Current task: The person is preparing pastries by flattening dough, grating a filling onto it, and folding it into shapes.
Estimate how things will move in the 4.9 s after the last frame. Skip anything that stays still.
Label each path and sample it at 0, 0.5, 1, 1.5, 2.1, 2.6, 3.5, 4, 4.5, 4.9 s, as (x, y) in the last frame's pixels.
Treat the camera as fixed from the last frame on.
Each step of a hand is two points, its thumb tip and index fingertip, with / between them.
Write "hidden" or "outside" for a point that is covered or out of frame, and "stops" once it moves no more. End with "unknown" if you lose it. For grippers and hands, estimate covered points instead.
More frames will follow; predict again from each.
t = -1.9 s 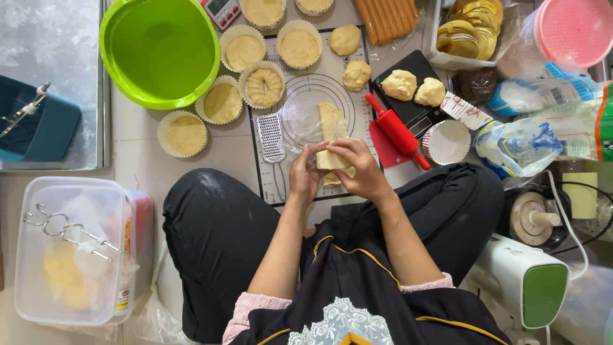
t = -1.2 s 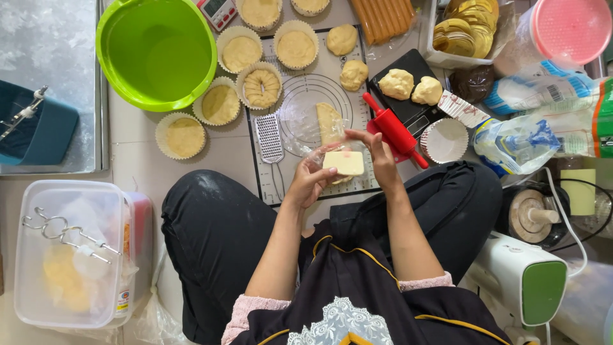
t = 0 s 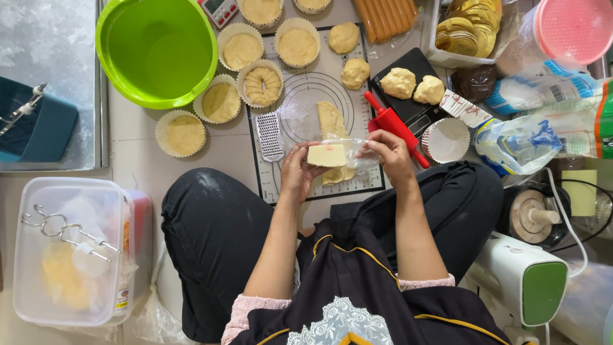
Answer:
cheese block in clear plastic wrap: (327, 155) (335, 160) (340, 152) (352, 144) (358, 141) (336, 146) (344, 138) (340, 148) (339, 155) (336, 156)
left hand: (302, 149)/(313, 143) (314, 151)/(323, 147) (303, 146)/(302, 145) (301, 144)/(293, 137) (297, 143)/(292, 148) (339, 157)/(337, 154) (357, 168)/(359, 161) (325, 150)/(326, 132) (326, 151)/(324, 152) (315, 147)/(318, 149)
right hand: (366, 139)/(362, 144) (343, 162)/(343, 157) (348, 152)/(348, 146) (362, 145)/(361, 139) (367, 140)/(366, 135) (340, 152)/(343, 145) (364, 132)/(354, 133) (358, 134)/(348, 139) (356, 138)/(347, 143) (353, 139)/(343, 145)

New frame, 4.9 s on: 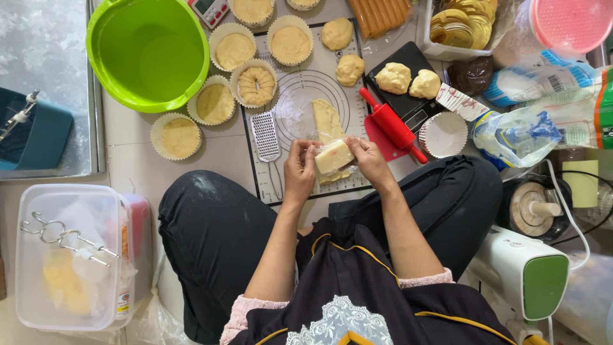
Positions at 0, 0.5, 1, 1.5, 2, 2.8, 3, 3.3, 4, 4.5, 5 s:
cheese block in clear plastic wrap: (333, 156) (335, 153) (319, 155) (313, 155) (313, 158) (331, 181) (330, 179) (329, 178) (328, 174) (323, 152) (329, 159)
left hand: (311, 147)/(314, 149) (318, 148)/(319, 145) (316, 147)/(313, 145) (313, 151)/(307, 138) (315, 153)/(305, 134) (343, 185)/(324, 133) (341, 184)/(321, 132) (338, 181)/(316, 129) (336, 177)/(309, 132) (306, 146)/(308, 148) (309, 148)/(313, 139)
right hand: (350, 138)/(341, 145) (354, 135)/(343, 144) (348, 146)/(349, 138) (356, 150)/(359, 144) (380, 152)/(370, 139) (331, 160)/(333, 161) (333, 150)/(333, 153) (344, 143)/(331, 161) (331, 154)/(330, 156) (340, 140)/(337, 143) (343, 137)/(338, 145)

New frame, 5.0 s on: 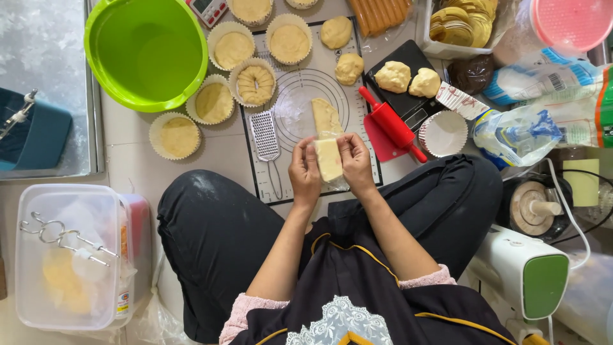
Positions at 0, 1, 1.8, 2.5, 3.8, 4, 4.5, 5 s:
cheese block in clear plastic wrap: (329, 159) (319, 151) (329, 144) (313, 145) (327, 158) (328, 160) (299, 146) (317, 155)
left hand: (308, 148)/(312, 139) (316, 149)/(305, 136) (327, 157)/(312, 140) (318, 155)/(302, 137) (329, 164)/(324, 147) (335, 166)/(332, 156) (294, 146)/(293, 143) (308, 151)/(313, 142)
right hand: (342, 137)/(337, 145) (327, 151)/(327, 135) (337, 146)/(341, 131) (320, 151)/(321, 136) (347, 148)/(347, 136) (342, 152)/(343, 138) (320, 183)/(313, 169) (343, 156)/(340, 151)

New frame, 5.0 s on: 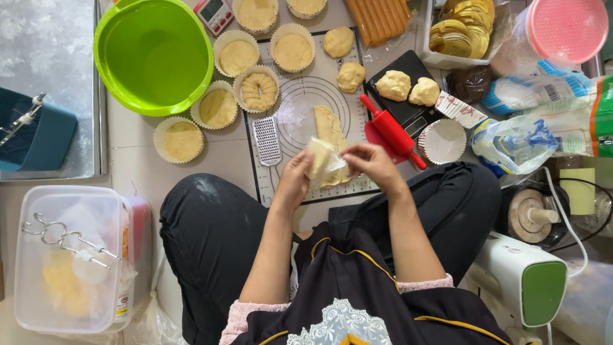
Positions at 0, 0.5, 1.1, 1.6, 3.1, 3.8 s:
cheese block in clear plastic wrap: (319, 157) (311, 162) (362, 136) (343, 156) (331, 162) (227, 155)
left hand: (310, 153)/(315, 145) (314, 159)/(308, 151) (330, 157)/(330, 156) (320, 157)/(317, 140) (334, 178)/(322, 144) (260, 164)/(249, 147)
right hand: (344, 159)/(341, 154) (340, 174)/(337, 157) (365, 140)/(369, 130) (342, 161)/(351, 151) (339, 154)/(337, 157) (356, 151)/(360, 149)

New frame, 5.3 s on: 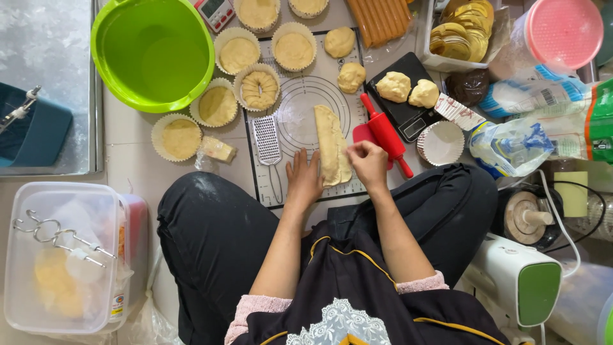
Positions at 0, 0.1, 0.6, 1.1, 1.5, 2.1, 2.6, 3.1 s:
red plastic dough scraper: (369, 142) (369, 142) (368, 146) (367, 151) stops
left hand: (321, 178)/(317, 153) (321, 178)/(317, 155) (321, 178)/(316, 155) (321, 198)/(300, 155) (310, 208)/(287, 158) (307, 209)/(288, 160) (307, 204)/(289, 160) (304, 193)/(291, 161)
right hand: (348, 153)/(349, 150) (348, 149)/(348, 154) (358, 162)/(381, 145) (351, 163)/(385, 152) (360, 159)/(386, 139) (320, 148)/(330, 128) (314, 139)/(323, 118) (315, 132)/(321, 112)

